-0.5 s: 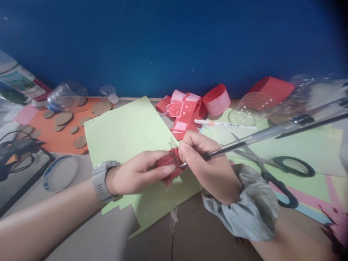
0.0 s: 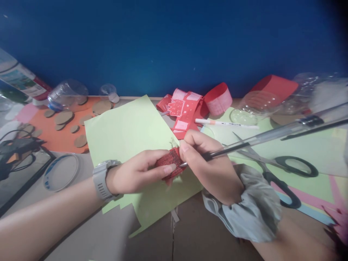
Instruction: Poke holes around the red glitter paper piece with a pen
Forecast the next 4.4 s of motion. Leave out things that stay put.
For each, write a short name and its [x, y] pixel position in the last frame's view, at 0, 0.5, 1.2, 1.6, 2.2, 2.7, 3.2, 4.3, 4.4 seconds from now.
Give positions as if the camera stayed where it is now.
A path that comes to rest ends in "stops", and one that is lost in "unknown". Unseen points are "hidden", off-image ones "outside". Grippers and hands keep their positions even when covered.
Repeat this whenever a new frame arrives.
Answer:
clear black ballpoint pen: [261, 138] [260, 134] [258, 140] [257, 136] [256, 137] [253, 140] stops

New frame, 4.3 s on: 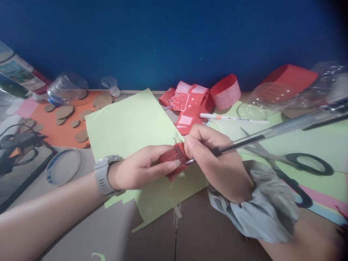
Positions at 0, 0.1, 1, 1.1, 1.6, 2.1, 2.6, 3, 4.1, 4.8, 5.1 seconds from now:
clear black ballpoint pen: [266, 134] [266, 134] [265, 134] [266, 132] [277, 126] [281, 128] [280, 129] [278, 128] [274, 127] stops

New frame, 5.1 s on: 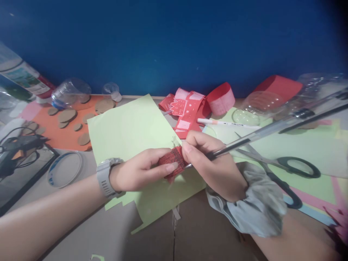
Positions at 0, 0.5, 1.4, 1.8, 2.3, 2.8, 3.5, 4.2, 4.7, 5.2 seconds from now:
clear black ballpoint pen: [259, 133] [261, 137] [266, 136] [265, 136] [264, 136] [263, 136] [263, 137] [266, 134] stops

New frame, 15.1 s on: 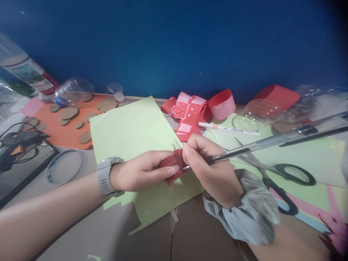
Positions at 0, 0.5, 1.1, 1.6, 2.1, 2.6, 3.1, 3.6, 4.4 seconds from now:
clear black ballpoint pen: [260, 144] [260, 143] [260, 142] [261, 145] [261, 145] [260, 143] [260, 142] [261, 143] [271, 155]

